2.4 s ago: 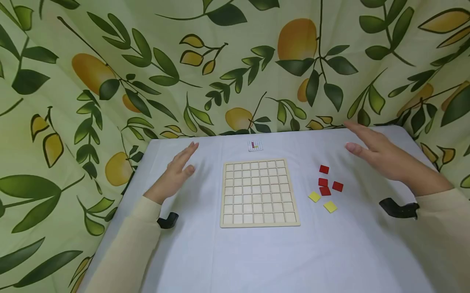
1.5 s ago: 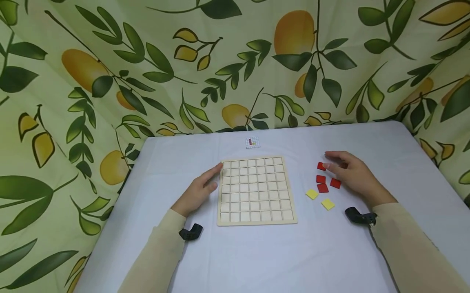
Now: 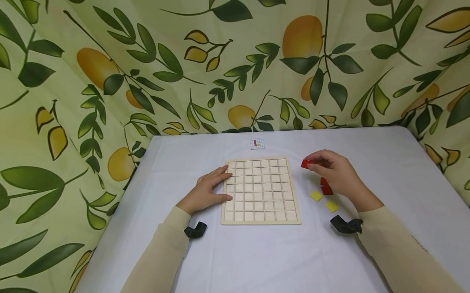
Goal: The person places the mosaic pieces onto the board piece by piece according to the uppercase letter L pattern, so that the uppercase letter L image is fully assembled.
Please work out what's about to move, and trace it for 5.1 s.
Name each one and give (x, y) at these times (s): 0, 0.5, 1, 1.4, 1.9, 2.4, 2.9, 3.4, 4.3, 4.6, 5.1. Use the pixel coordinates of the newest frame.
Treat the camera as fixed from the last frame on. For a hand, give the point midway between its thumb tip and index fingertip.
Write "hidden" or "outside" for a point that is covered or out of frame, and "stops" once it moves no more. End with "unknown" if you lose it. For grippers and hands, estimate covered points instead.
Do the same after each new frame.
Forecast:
red square mosaic tile: (305, 164) (268, 165) (251, 167) (248, 171) stops
right hand: (311, 163) (273, 164) (255, 167) (252, 170) (252, 172) (252, 157) (279, 143) (305, 140) (341, 157) (334, 167) (330, 181)

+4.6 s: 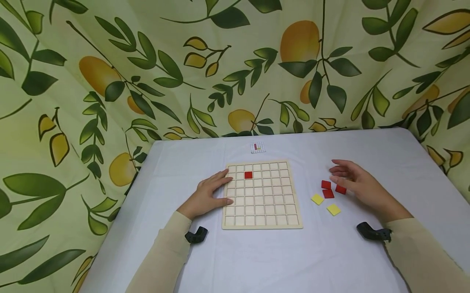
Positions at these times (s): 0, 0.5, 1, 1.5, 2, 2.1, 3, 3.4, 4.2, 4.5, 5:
red square mosaic tile: (326, 185) (326, 182) (327, 183) (324, 179) (311, 181) (308, 182) (259, 180) (252, 182) stops
right hand: (335, 170) (331, 184) (332, 184) (331, 179) (317, 182) (313, 184) (263, 181) (255, 181) (252, 183) (251, 184) (254, 175)

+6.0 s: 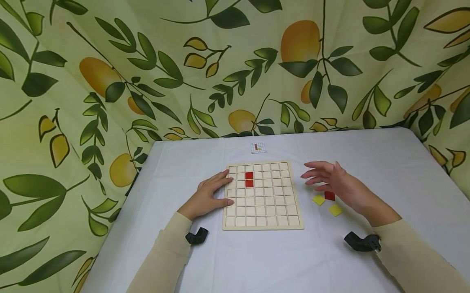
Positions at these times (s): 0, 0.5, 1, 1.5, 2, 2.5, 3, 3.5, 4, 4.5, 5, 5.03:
red square mosaic tile: (342, 190) (342, 190) (342, 190) (342, 189) (340, 186) (327, 187) (307, 191) (280, 195) (258, 192) (250, 192) stops
right hand: (321, 163) (352, 163) (348, 175) (343, 190) (341, 188) (331, 186) (310, 193) (283, 197) (260, 193) (252, 192) stops

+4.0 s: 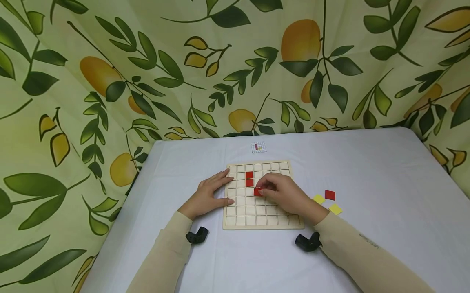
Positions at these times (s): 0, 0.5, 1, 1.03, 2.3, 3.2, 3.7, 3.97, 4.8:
right hand: (260, 193) (252, 191) (252, 193) (252, 193) (285, 174) (339, 167) (332, 186) (332, 196) (332, 187)

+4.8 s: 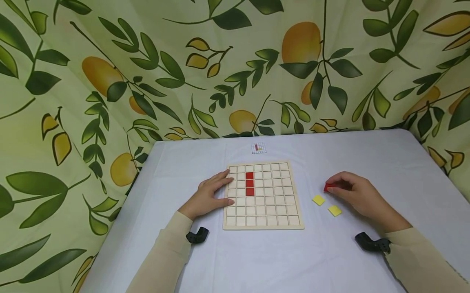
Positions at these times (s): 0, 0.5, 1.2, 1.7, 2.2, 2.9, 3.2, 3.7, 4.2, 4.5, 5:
red square mosaic tile: (328, 187) (317, 189) (284, 201) (261, 204) (250, 201) stops
right hand: (332, 188) (321, 190) (288, 202) (263, 203) (254, 201) (250, 203) (250, 198) (272, 186) (304, 176) (316, 177) (318, 188)

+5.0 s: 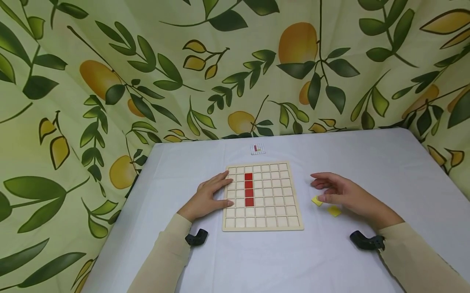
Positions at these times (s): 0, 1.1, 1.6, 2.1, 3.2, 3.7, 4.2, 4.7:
yellow square mosaic tile: (317, 200) (312, 196) (299, 200) (274, 201) (258, 202) stops
right hand: (317, 188) (317, 197) (301, 200) (278, 203) (262, 204) (260, 195) (277, 180) (308, 177)

